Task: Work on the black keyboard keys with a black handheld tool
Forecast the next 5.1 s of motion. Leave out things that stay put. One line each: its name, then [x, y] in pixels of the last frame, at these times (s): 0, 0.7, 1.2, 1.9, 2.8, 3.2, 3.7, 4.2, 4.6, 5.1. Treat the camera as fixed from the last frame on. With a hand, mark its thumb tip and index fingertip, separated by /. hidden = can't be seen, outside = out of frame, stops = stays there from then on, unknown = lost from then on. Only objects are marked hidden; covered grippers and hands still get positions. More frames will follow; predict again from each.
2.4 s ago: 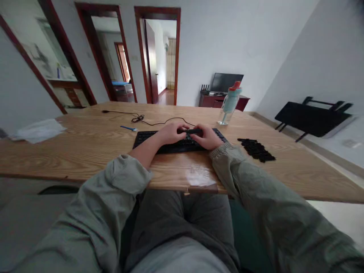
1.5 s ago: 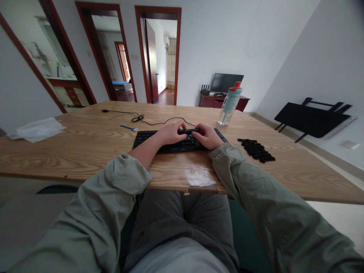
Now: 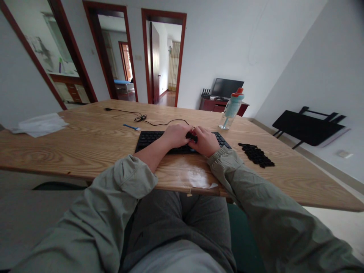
black handheld tool: [192, 136] [187, 129] [190, 129] [191, 131] [191, 132] [193, 132] stops
left hand: [189, 139]/[191, 134] [184, 132]/[185, 128] [187, 132]/[187, 128] [190, 133]/[191, 130] [188, 135]/[189, 131] [190, 135]/[192, 130] [190, 137]/[188, 133] [192, 139]/[189, 134] [190, 138]/[190, 134] [190, 136]/[189, 135]
right hand: [191, 141]/[191, 135] [205, 132]/[204, 130] [201, 132]/[200, 130] [201, 132]/[200, 132] [201, 135]/[200, 133] [196, 138]/[195, 131] [195, 139]/[195, 135] stops

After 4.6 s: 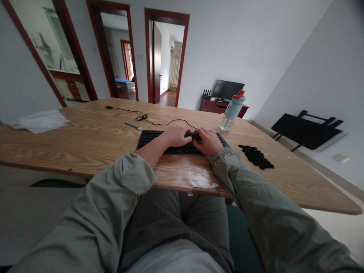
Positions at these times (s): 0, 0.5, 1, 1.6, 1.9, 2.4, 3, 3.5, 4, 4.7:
black handheld tool: [193, 136] [194, 136] [195, 136] [195, 136] [194, 136] [196, 130] [197, 131] [198, 132] [207, 121] [209, 123]
left hand: [191, 138]/[191, 135] [192, 136]/[191, 135] [193, 136]/[191, 135] [194, 139]/[193, 138] [198, 137]/[193, 137] [193, 129]/[189, 127] [195, 131]/[192, 128] [195, 132]/[194, 124] [193, 136]/[194, 127] [194, 142]/[194, 138]
right hand: [194, 140]/[193, 135] [194, 139]/[194, 136] [194, 139]/[194, 134] [193, 141]/[195, 137] [194, 138]/[196, 137] [200, 136]/[202, 133] [198, 137]/[200, 136] [195, 137]/[197, 134] [199, 130]/[202, 130] [200, 129]/[201, 129]

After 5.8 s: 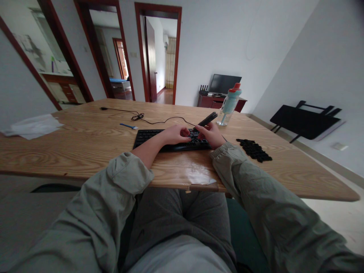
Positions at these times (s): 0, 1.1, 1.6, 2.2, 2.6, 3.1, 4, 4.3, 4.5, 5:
black handheld tool: [207, 121] [207, 121] [208, 124] [211, 125] [211, 125] [212, 126] [210, 125] [210, 125] [209, 127] [206, 141]
right hand: [194, 126]/[198, 127] [194, 127]/[198, 130] [195, 125]/[196, 131] [198, 127]/[200, 130] [198, 128]/[200, 131] [198, 129]/[201, 130] [198, 128]/[200, 131] [196, 130]/[199, 130] [196, 133]/[199, 131] [196, 144]/[197, 140]

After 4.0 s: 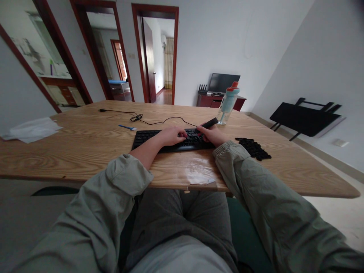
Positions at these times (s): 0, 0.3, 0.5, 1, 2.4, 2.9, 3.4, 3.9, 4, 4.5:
black handheld tool: [209, 124] [208, 125] [207, 127] [204, 140] [199, 124] [199, 122] [195, 120] [195, 119] stops
right hand: [196, 128]/[198, 131] [195, 130]/[197, 130] [195, 133]/[198, 131] [195, 144]/[196, 140] [187, 133]/[192, 134] [185, 133]/[191, 134] [185, 134]/[191, 135] [186, 133]/[191, 134] stops

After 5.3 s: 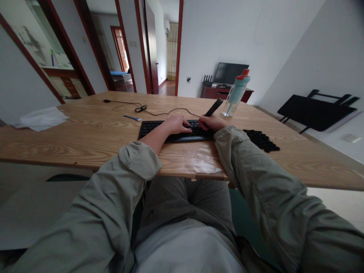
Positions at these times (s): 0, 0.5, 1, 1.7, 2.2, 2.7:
black handheld tool: [212, 111] [218, 107] [213, 110] [211, 110] [205, 109] hidden
left hand: [191, 132]/[190, 127] [200, 122]/[198, 116] [195, 119]/[192, 119] [193, 120]/[188, 120] [188, 115]/[183, 116] [184, 116]/[183, 108]
right hand: [198, 122]/[199, 124] [198, 110]/[198, 116] [203, 102]/[196, 113] [201, 105]/[197, 114] [211, 100]/[207, 106] unknown

